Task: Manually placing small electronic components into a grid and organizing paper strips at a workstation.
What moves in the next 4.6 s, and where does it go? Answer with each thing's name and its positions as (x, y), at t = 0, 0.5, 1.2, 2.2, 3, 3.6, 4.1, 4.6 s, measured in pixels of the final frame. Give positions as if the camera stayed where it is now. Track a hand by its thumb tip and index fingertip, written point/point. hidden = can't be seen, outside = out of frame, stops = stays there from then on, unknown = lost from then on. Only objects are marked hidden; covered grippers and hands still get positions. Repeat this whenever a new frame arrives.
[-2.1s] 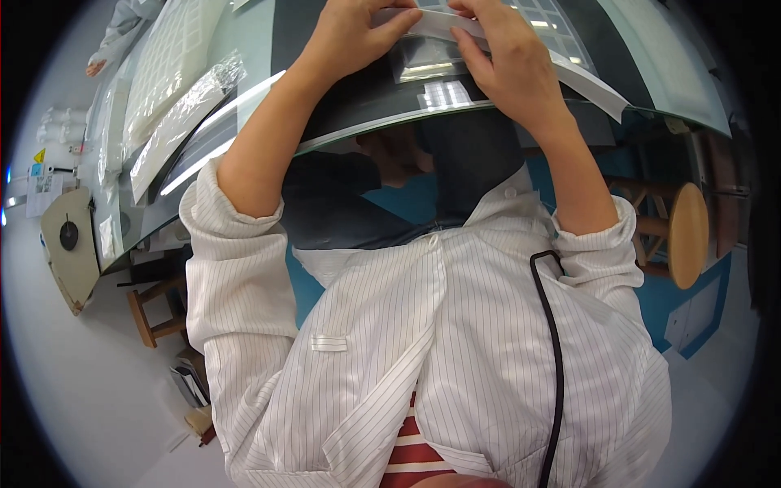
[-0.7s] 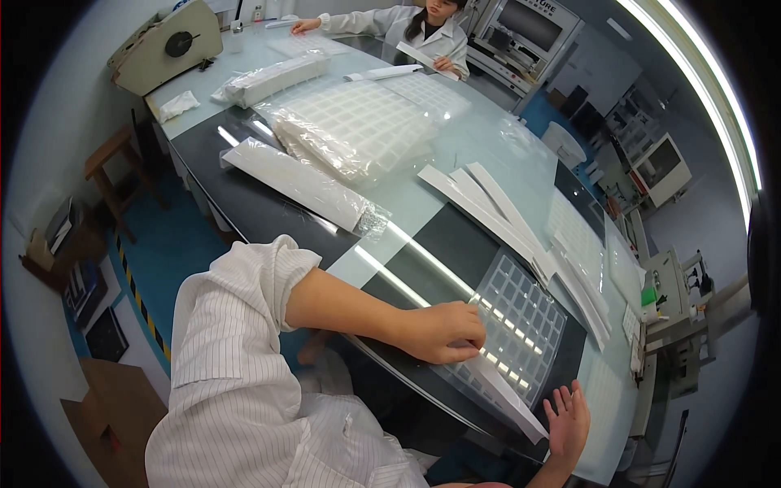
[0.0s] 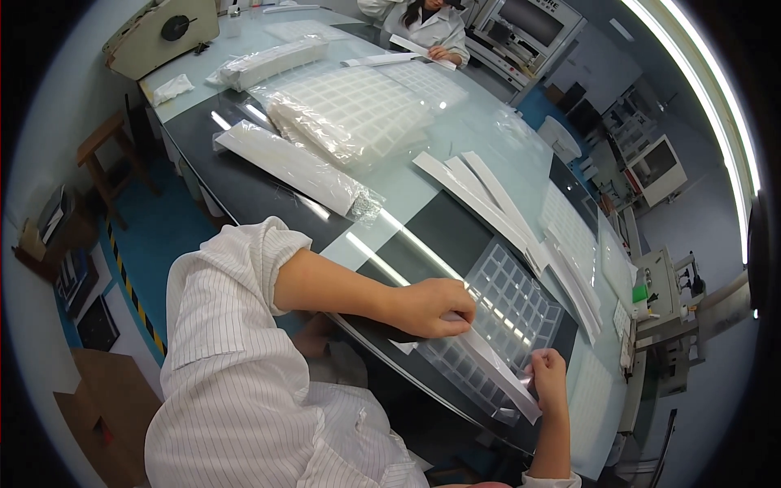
folded white paper strip: (493, 362) (486, 381) (478, 381) (486, 379) (481, 373) (478, 371) (478, 370) (475, 375)
clear plastic grid tray: (494, 329) (482, 332) (437, 321) (437, 328) stops
left hand: (464, 330)/(463, 325) (460, 345)/(460, 339) (450, 356)/(453, 354) (467, 360)/(469, 359) (451, 360)/(460, 352) stops
right hand: (534, 353)/(531, 356) (515, 362)/(514, 352) (511, 358)/(526, 332) (486, 378)/(495, 372) (493, 336)/(492, 340) (490, 338)/(490, 338) stops

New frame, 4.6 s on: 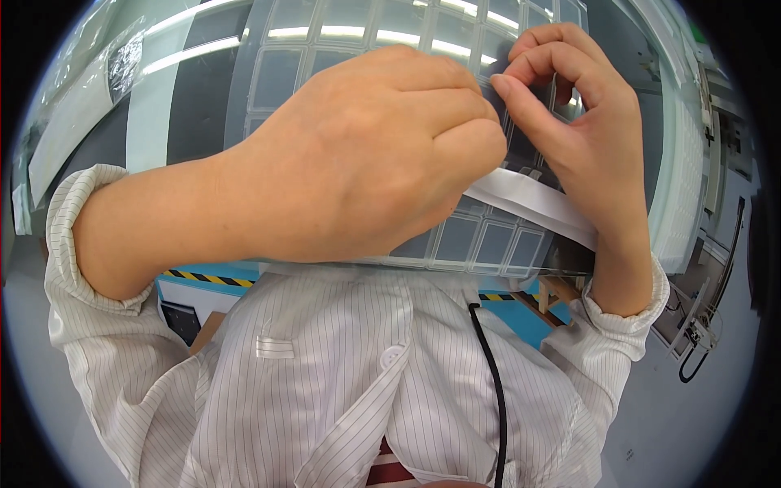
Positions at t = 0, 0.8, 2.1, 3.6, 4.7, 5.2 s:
folded white paper strip: (508, 190) (504, 188) (532, 181) (598, 275) (610, 243) (602, 223)
left hand: (438, 161)/(453, 154) (447, 161)/(460, 152) (445, 150)/(454, 148) (524, 244)/(551, 238) (537, 197)/(554, 198) (516, 195)/(534, 190)
right hand: (510, 87)/(519, 84) (513, 69)/(521, 59) (544, 109)/(547, 108) (598, 147)/(618, 140) (628, 245)/(636, 233) (619, 145)/(619, 145)

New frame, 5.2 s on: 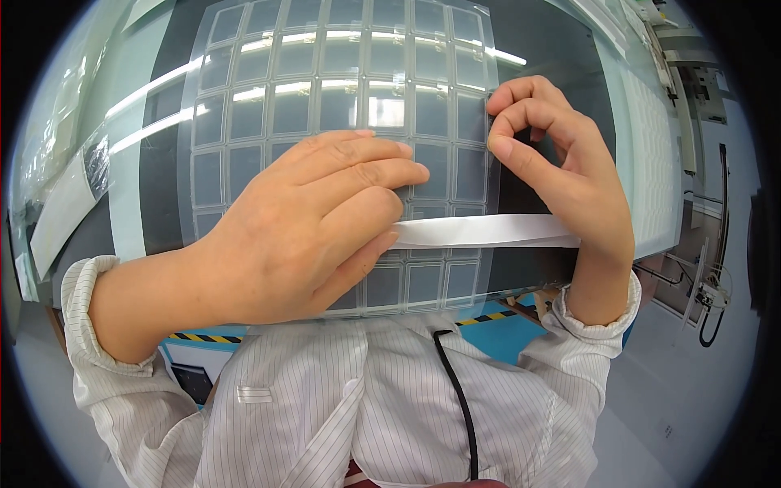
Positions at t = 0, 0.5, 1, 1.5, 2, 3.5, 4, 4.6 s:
folded white paper strip: (470, 231) (465, 228) (466, 232) (464, 232) (457, 228) (437, 223) (473, 229) (464, 225)
left hand: (373, 226)/(377, 220) (369, 223)/(371, 218) (368, 226)/(371, 221) (370, 227)/(369, 221) (371, 222)/(373, 213) (337, 209)/(336, 206) (359, 218)/(367, 211) (351, 217)/(360, 208)
right hand: (496, 146)/(503, 145) (488, 144)/(496, 143) (485, 145)/(493, 144) (482, 158)/(494, 147) (481, 143)/(483, 142) (470, 177)/(476, 165) (504, 107)/(507, 109) (493, 112)/(503, 111)

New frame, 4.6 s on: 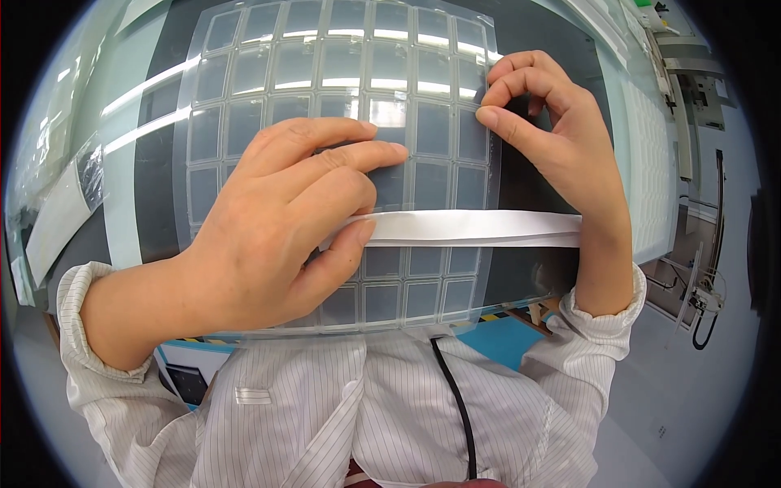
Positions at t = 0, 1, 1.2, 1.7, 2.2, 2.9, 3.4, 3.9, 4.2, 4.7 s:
folded white paper strip: (455, 228) (451, 238) (449, 235) (416, 255) (412, 266) (406, 175) (370, 200) (371, 259) (386, 259) (399, 247)
clear plastic grid tray: (344, 140) (344, 140) (344, 140) (346, 132) (371, 117) (345, 134) stops
left hand: (340, 221)/(349, 212) (346, 223)/(350, 220) (343, 217)/(344, 215) (358, 257)/(350, 244) (363, 284)/(342, 276) (311, 165)/(304, 153) (299, 192)/(292, 188) (281, 253)/(285, 251) (271, 254)/(281, 249) (280, 237)/(287, 231)
right hand: (485, 111)/(496, 110) (468, 108)/(482, 89) (506, 63)/(508, 47) (494, 42)/(492, 29) (498, 18)/(507, 20) (386, 148)/(376, 124) (386, 175)/(384, 164) (439, 115)/(445, 117) (459, 144)/(466, 146) (458, 160)/(469, 158)

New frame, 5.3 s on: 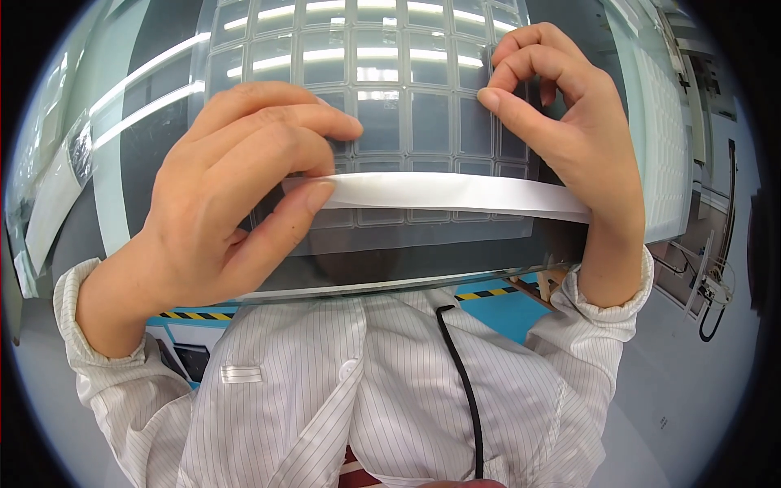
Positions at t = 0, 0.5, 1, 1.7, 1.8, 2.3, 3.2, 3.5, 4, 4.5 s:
folded white paper strip: (443, 192) (504, 200) (494, 198) (507, 229) (505, 242) (494, 237) (496, 236) (503, 241) (501, 225) (513, 248)
left hand: (297, 183)/(309, 177) (416, 186)/(436, 177) (423, 177)/(437, 167) (419, 211)/(424, 203) (422, 233)/(434, 228) (421, 222)/(437, 221) (415, 222)/(432, 220) (421, 226)/(436, 220) (410, 227)/(426, 221) (418, 222)/(433, 214)
right hand: (488, 103)/(506, 100) (491, 95)/(491, 94) (491, 80)/(496, 70) (540, 171)/(544, 159) (522, 154)/(526, 145) (490, 158)/(499, 153) (486, 147)/(504, 144) (502, 146)/(504, 144) (507, 166)/(509, 155) (564, 159)/(563, 155)

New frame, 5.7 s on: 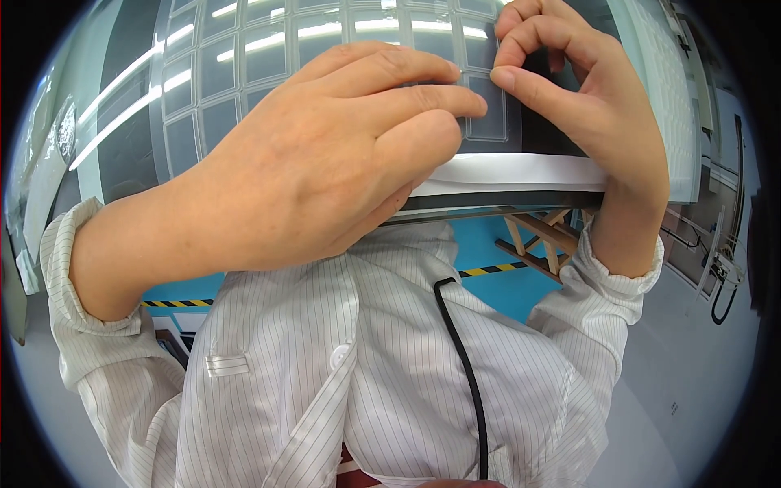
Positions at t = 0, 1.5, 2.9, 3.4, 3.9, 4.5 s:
folded white paper strip: (494, 172) (500, 125) (490, 115) (502, 115) (496, 113) (513, 120)
left hand: (409, 153)/(420, 149) (413, 87)/(404, 73) (405, 85)/(415, 83) (427, 86)/(440, 68) (441, 87)/(455, 59) (453, 93)/(467, 69)
right hand: (493, 76)/(507, 73) (504, 113)/(507, 92) (490, 26)/(499, 26) (481, 27)/(487, 20) (483, 15)/(487, 12) (498, 22)/(505, 14)

